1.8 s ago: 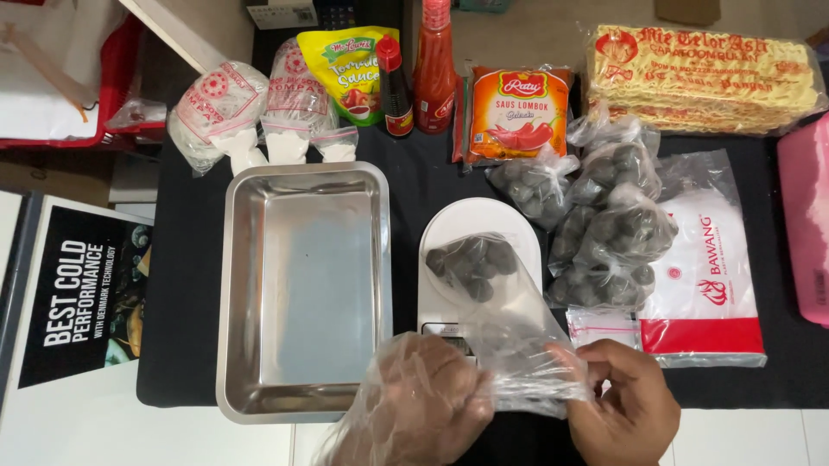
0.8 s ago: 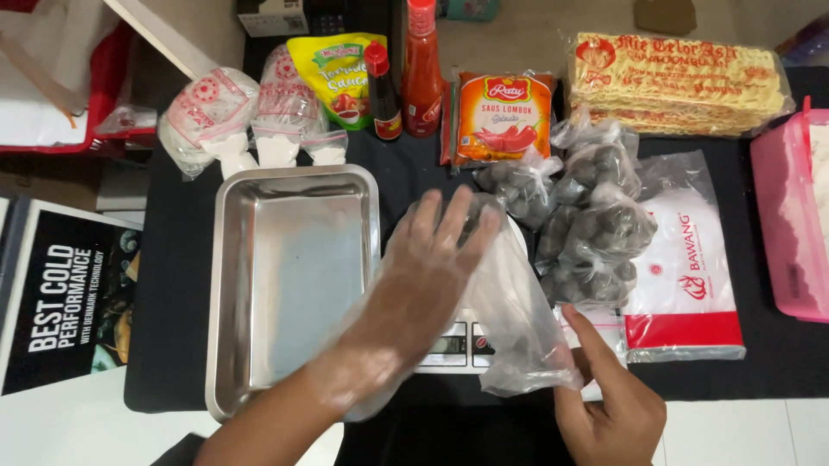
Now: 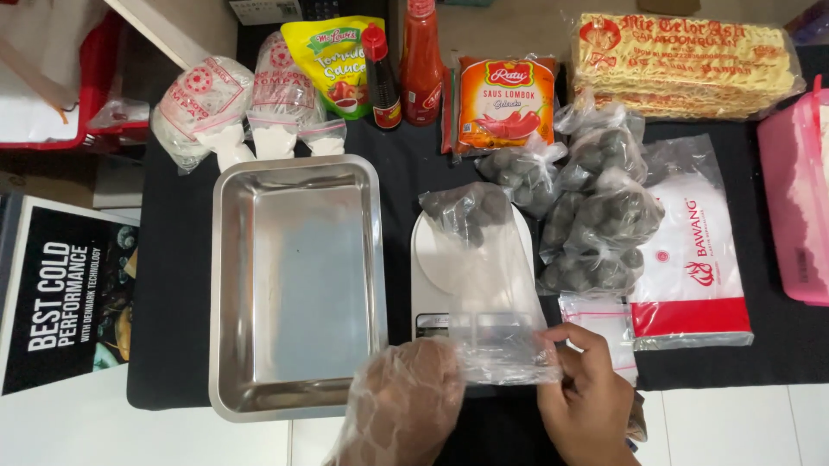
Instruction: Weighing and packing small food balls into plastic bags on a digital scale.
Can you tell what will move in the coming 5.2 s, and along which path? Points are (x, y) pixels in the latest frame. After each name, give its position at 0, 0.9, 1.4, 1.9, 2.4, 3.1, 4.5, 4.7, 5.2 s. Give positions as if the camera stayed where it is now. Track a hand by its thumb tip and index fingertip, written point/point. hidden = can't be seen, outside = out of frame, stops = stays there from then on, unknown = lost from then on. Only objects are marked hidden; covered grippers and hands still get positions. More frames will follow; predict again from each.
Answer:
clear bag of dark food balls: (482, 265) (483, 267) (495, 263) (498, 266) (539, 326) (502, 275) (517, 284) (516, 281) (522, 274)
left hand: (446, 371)/(447, 379) (491, 366)/(501, 353) (480, 342)/(497, 321) (489, 301)/(509, 303) (501, 272)/(524, 231) (462, 233)/(486, 264) (511, 362)/(511, 290) (511, 356)/(505, 275) (513, 352)/(499, 276)
right hand: (538, 355)/(555, 337) (547, 381)/(593, 369) (567, 378)/(606, 296) (609, 367)/(611, 384) (651, 417)/(681, 425) (487, 347)/(469, 300) (569, 277)/(524, 246) (568, 269)/(533, 222) (590, 273)/(543, 209)

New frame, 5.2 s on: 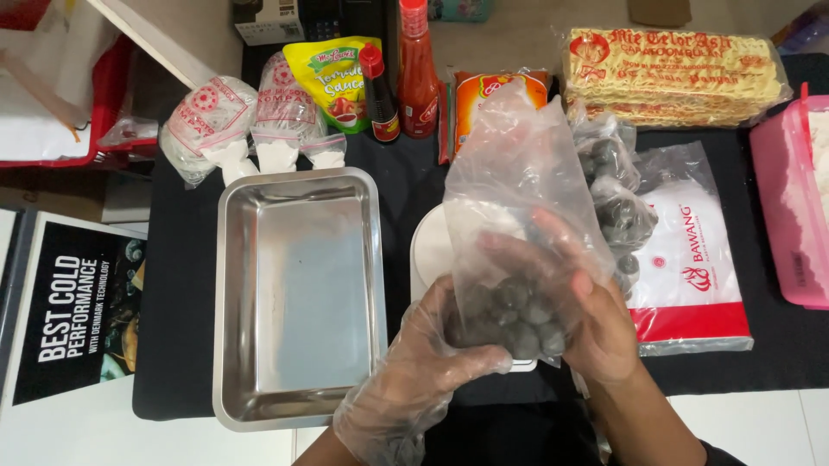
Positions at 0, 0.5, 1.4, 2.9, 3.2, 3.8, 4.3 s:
clear bag of dark food balls: (516, 278) (513, 294) (510, 279) (508, 306) (517, 292) (494, 303) (503, 309)
left hand: (508, 355)/(494, 281) (507, 371)/(480, 272) (494, 348)/(434, 280) (460, 333)/(477, 303) (477, 349)/(413, 311) (505, 339)/(482, 310) (467, 327)/(477, 299)
right hand: (579, 275)/(535, 214) (574, 233)/(508, 215) (586, 230)/(553, 179) (531, 277)/(497, 262) (542, 235)/(516, 227) (518, 247)/(485, 240) (515, 276)/(480, 284)

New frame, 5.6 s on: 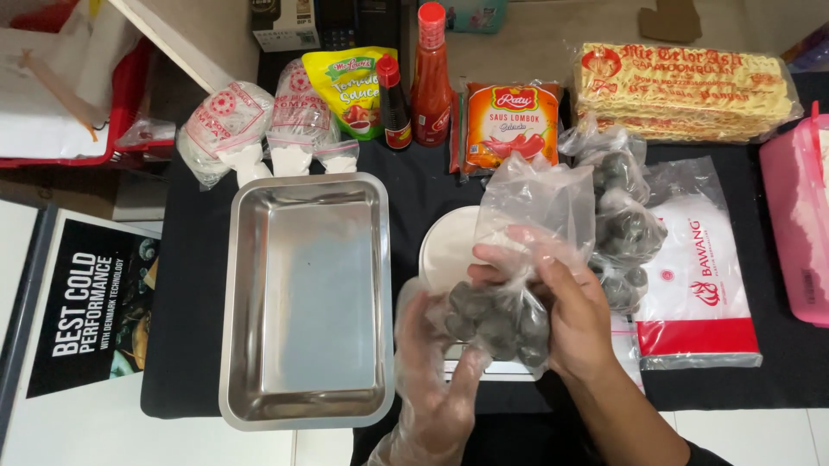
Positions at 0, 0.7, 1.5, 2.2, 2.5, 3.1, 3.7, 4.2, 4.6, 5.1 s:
clear bag of dark food balls: (505, 304) (490, 322) (471, 353) (460, 351) (467, 354) (451, 350) (458, 341) (478, 331) (471, 325) (488, 318)
left hand: (484, 347)/(434, 293) (508, 367)/(464, 310) (434, 349)/(464, 324) (423, 357)/(463, 322) (441, 360)/(471, 305) (409, 352)/(437, 317) (423, 336)/(435, 329) (451, 314)/(454, 289) (435, 305)/(446, 289) (448, 304)/(445, 300)
right hand: (541, 258)/(513, 233) (520, 299)/(497, 260) (623, 268)/(547, 344) (532, 301)/(529, 300) (520, 304)/(531, 322) (519, 317)/(522, 287) (519, 344)/(512, 331) (525, 320)/(514, 314) (515, 323)/(513, 311) (482, 366)/(531, 290)

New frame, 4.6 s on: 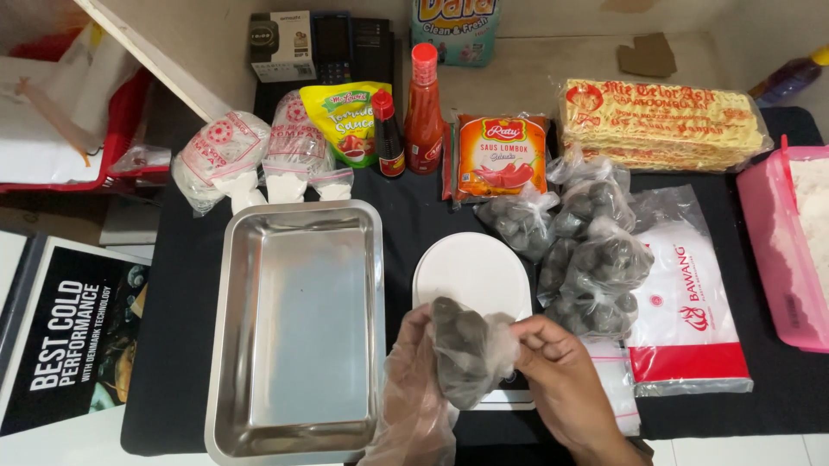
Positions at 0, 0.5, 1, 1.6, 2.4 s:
clear bag of dark food balls: (466, 349) (483, 343) (521, 355) (518, 181) (548, 168)
left hand: (430, 329)/(441, 313) (443, 328)/(440, 324) (506, 374)/(506, 302) (524, 206)/(507, 159) (548, 183)/(533, 147)
right hand: (509, 347)/(507, 335) (478, 391)/(525, 314) (512, 375)/(522, 318) (561, 361)/(553, 326) (562, 371)/(548, 342)

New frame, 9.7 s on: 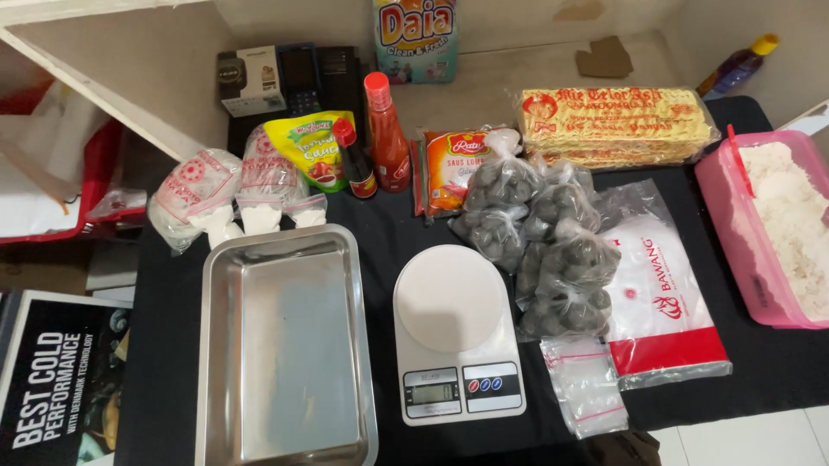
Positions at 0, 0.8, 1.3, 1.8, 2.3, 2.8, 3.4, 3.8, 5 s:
knotted bag of dark food balls: (579, 258) (579, 258) (579, 258) (584, 263) (597, 259) (495, 365) (330, 323) (242, 287) (248, 292)

